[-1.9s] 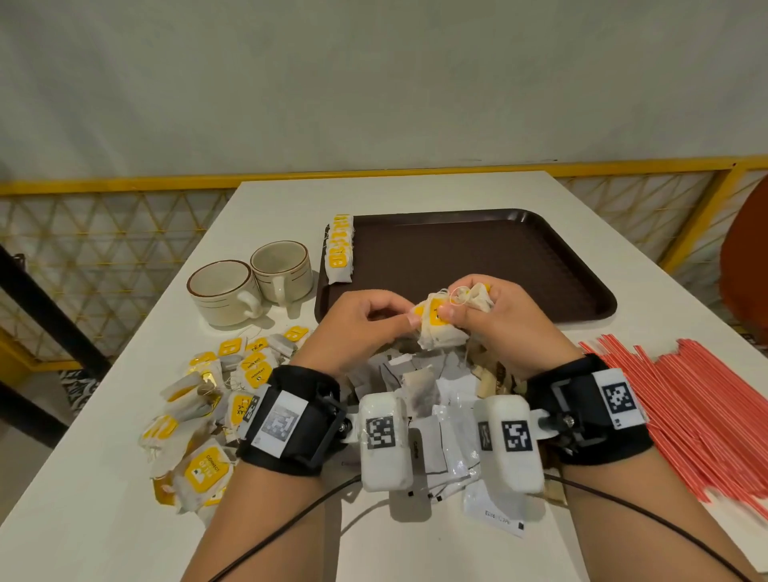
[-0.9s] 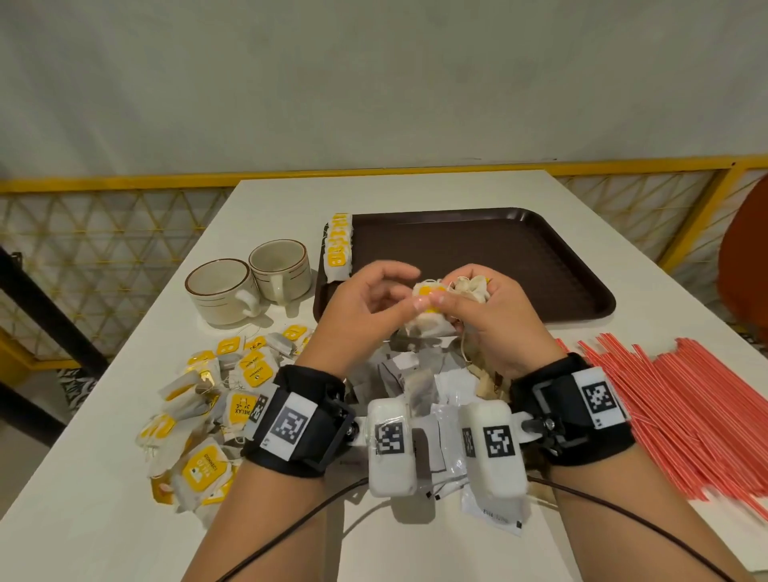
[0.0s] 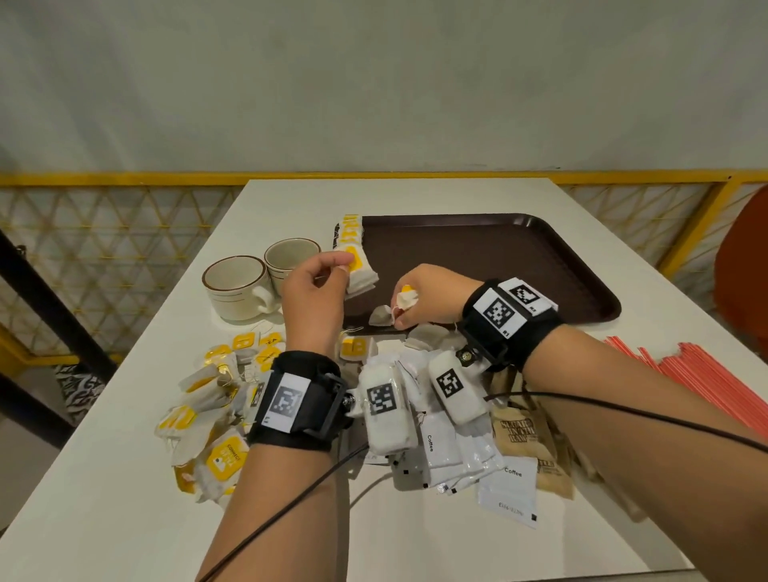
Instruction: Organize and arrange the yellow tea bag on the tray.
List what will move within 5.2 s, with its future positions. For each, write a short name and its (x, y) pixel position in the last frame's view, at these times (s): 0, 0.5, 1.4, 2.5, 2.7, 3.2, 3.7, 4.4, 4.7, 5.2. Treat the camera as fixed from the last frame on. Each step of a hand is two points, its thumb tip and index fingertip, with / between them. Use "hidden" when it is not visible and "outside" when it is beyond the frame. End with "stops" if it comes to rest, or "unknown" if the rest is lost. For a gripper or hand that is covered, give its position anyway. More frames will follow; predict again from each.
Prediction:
stack of yellow-tagged tea bags: (358, 271) (345, 266) (398, 293) (413, 290) (418, 291) (430, 314) (395, 298) (410, 292) (429, 305) (396, 287)
crumpled bunch of tea bags: (407, 296) (384, 295) (453, 287) (479, 296) (475, 299) (474, 285) (447, 349) (475, 296) (474, 289) (485, 280)
yellow-tagged tea bag: (382, 316) (368, 314) (429, 332) (436, 326) (427, 333) (433, 309) hidden hidden hidden hidden
yellow-tagged tea bag: hidden hidden hidden hidden hidden hidden (428, 378) (431, 332) (435, 301) (435, 294)
left hand: (341, 264)/(353, 253) (326, 262)/(335, 248) (385, 259)/(383, 304) (407, 288)/(397, 275) (412, 292)/(403, 283) (432, 293)/(432, 287) (398, 289)/(407, 289) (412, 286)/(416, 300) (431, 302)/(433, 294) (393, 281)/(408, 274)
right hand: (395, 322)/(397, 312) (374, 315)/(378, 302) (421, 298)/(416, 292) (445, 312)/(442, 309) (437, 316)/(440, 316) (439, 292)/(444, 292) (429, 388)/(422, 370) (434, 300)/(436, 298) (441, 279)/(432, 282) (448, 283)/(449, 287)

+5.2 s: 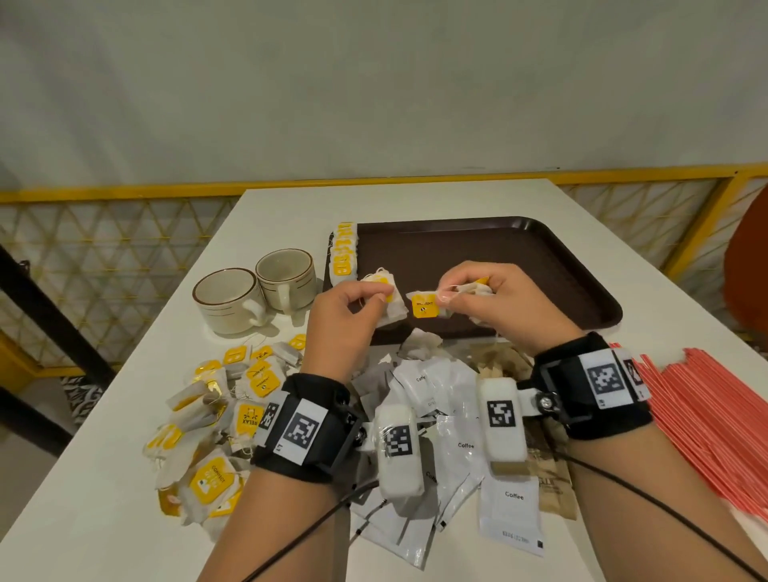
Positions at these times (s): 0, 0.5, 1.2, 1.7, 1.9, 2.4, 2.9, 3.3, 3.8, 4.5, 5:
stack of yellow-tagged tea bags: (385, 298) (416, 316) (412, 312) (402, 308) (405, 313) (401, 316) (391, 305) (391, 304) (390, 305) (401, 296) (406, 308)
crumpled bunch of tea bags: (475, 289) (462, 297) (455, 299) (427, 305) (423, 306) (414, 308) (447, 288) (446, 309) (438, 315) (434, 324) (435, 328)
yellow-tagged tea bag: hidden hidden (463, 339) (424, 411) stops
left hand: (382, 292)/(397, 285) (415, 302)/(394, 282) (431, 305)/(426, 330) (416, 302)/(420, 311) (415, 305)/(419, 318) (403, 307)/(409, 320) (382, 296)/(388, 309) (381, 293)/(386, 303) (383, 285)/(400, 292) (403, 292)/(406, 293) (413, 310)/(414, 312)
right hand: (438, 293)/(439, 297) (433, 299)/(430, 302) (467, 270)/(427, 273) (438, 285)/(414, 271) (428, 305)/(414, 274) (409, 310)/(404, 299) (452, 277)/(443, 268) (443, 299)/(432, 280) (438, 308)/(415, 285) (434, 320)/(422, 297) (434, 326)/(423, 292)

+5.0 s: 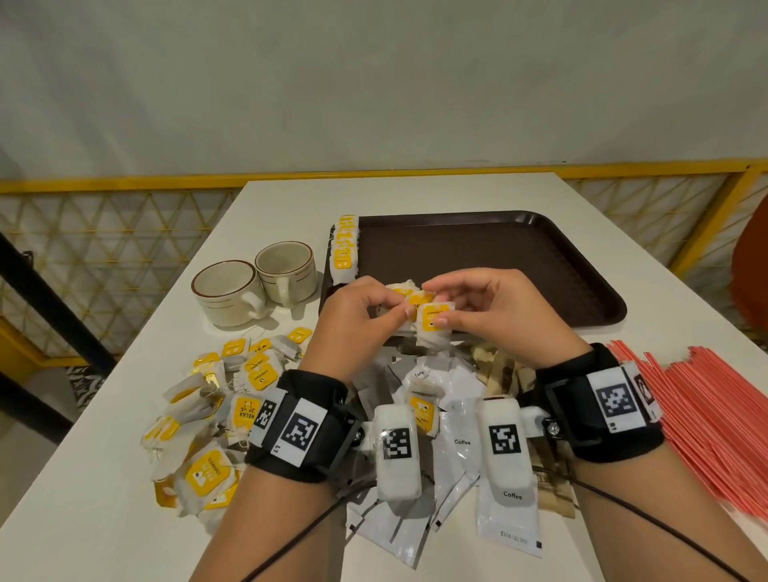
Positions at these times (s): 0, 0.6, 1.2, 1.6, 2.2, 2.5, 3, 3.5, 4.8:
stack of yellow-tagged tea bags: (406, 302) (403, 304) (423, 325) (414, 321) (378, 288) (382, 288) (393, 293) (421, 304) (358, 265)
yellow-tagged tea bag: (422, 408) (422, 408) (422, 408) (422, 408) (416, 412) (423, 312) (442, 305) (424, 296) hidden
left hand: (412, 304)/(414, 307) (398, 297)/(410, 295) (412, 310)/(398, 289) (387, 302)/(417, 310) (373, 280)/(379, 278) (380, 285)/(385, 282) (388, 285)/(394, 286) (411, 300)/(418, 293) (358, 257)/(342, 246)
right hand: (434, 320)/(423, 286) (443, 315)/(441, 305) (422, 310)/(420, 288) (425, 294)/(425, 278) (412, 402)/(408, 393) (423, 319)/(405, 293) (450, 294)/(443, 287) (427, 291)/(422, 269) (404, 275)/(424, 271)

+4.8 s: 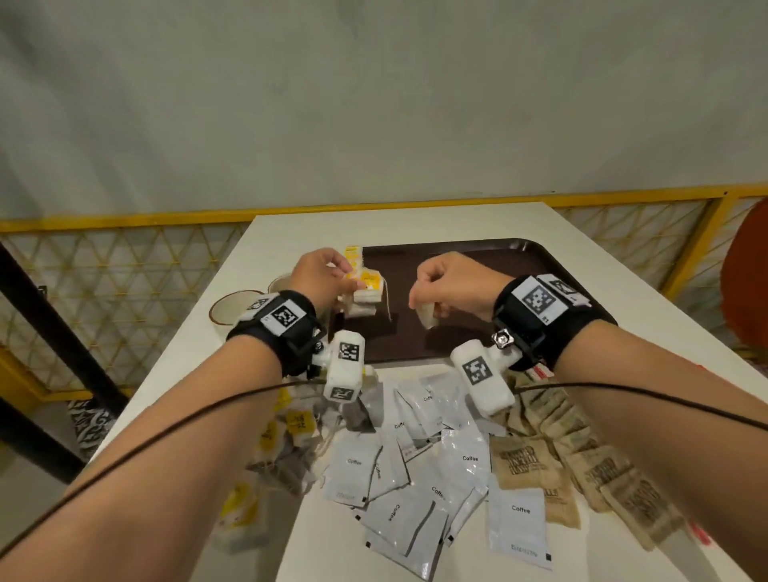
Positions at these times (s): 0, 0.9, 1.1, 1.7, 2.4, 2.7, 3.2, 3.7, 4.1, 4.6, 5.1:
stack of yellow-tagged tea bags: (365, 293) (354, 304) (357, 310) (358, 315) (362, 322) (361, 320) (354, 312) (352, 316) (353, 313) (355, 304) (353, 301)
left hand: (365, 285)/(350, 275) (348, 301)/(347, 286) (348, 297)/(351, 287) (352, 283)/(349, 286) (339, 354)/(345, 335) (341, 337)/(334, 335) (349, 329)/(341, 326) (340, 317)/(336, 305) (341, 294)/(344, 298) (341, 290)/(340, 285) (341, 287)/(344, 277)
right hand: (409, 301)/(428, 297) (351, 312)/(360, 312) (370, 303)/(380, 298) (374, 331)/(368, 311) (366, 321)/(362, 307) (375, 341)/(360, 297) (350, 327)/(345, 285) (370, 323)/(368, 311) (362, 325)/(361, 321) (366, 303)/(374, 297) (366, 308)/(366, 298)

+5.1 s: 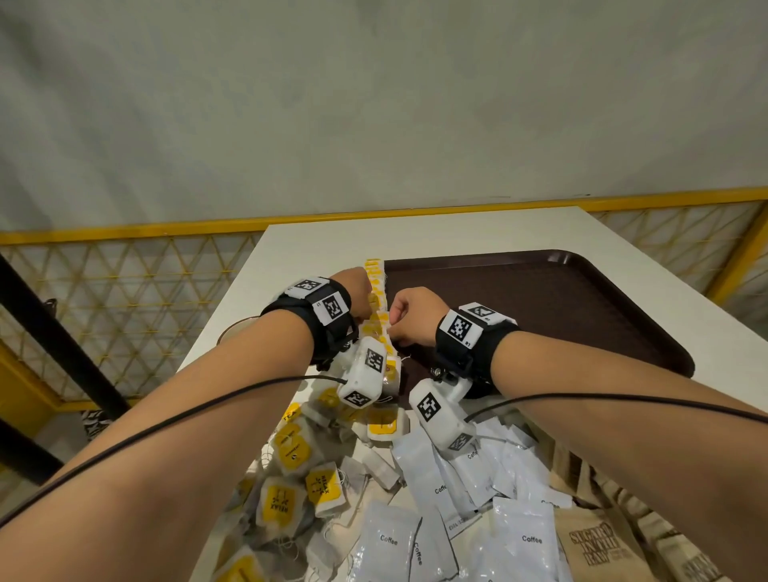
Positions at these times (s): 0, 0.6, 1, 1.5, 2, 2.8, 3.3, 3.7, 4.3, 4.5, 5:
stack of yellow-tagged tea bags: (377, 326) (379, 332) (374, 332) (377, 336) (376, 336) (377, 338) (376, 342) (375, 342) (374, 340) (371, 342) (377, 336)
left hand: (363, 310)/(366, 297) (372, 315)/(370, 293) (360, 305)/(365, 299) (351, 315)/(357, 327) (360, 332)/(360, 326) (363, 314)/(359, 321) (362, 353)/(360, 330) (366, 346)/(356, 326) (364, 341)/(358, 346) (360, 345)/(359, 346) (368, 355)/(367, 347)
right hand: (392, 334)/(393, 325) (398, 343)/(402, 326) (394, 341)/(391, 334) (399, 345)/(395, 337) (392, 349)/(389, 344) (391, 332)/(389, 328) (395, 358)/(395, 345) (388, 358)/(393, 348) (377, 360)/(386, 358) (385, 367)/(390, 361) (388, 362)/(384, 352)

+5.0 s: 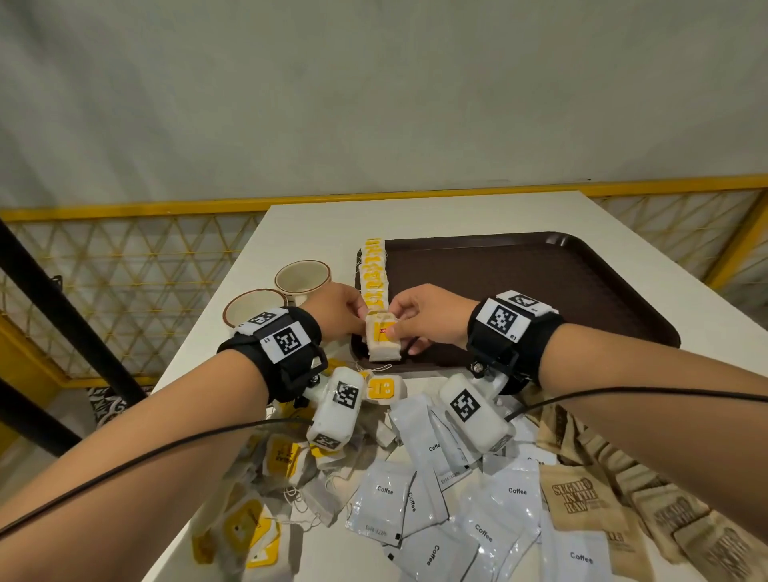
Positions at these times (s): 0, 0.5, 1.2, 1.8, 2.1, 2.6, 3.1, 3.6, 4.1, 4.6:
left hand: (368, 327)/(367, 319) (362, 333)/(362, 309) (363, 323)/(363, 324) (373, 334)/(370, 333) (368, 341)/(364, 339) (365, 337)/(364, 338) (364, 315)/(364, 311) (355, 303)/(357, 309) (361, 324)/(357, 317) (368, 268)/(380, 281)
right hand: (387, 334)/(384, 324) (380, 351)/(379, 325) (392, 333)/(391, 323) (386, 350)/(372, 352) (402, 346)/(369, 353) (396, 343)/(366, 353) (388, 333)/(386, 327) (396, 312)/(396, 312) (387, 328)/(390, 322) (388, 300)/(380, 303)

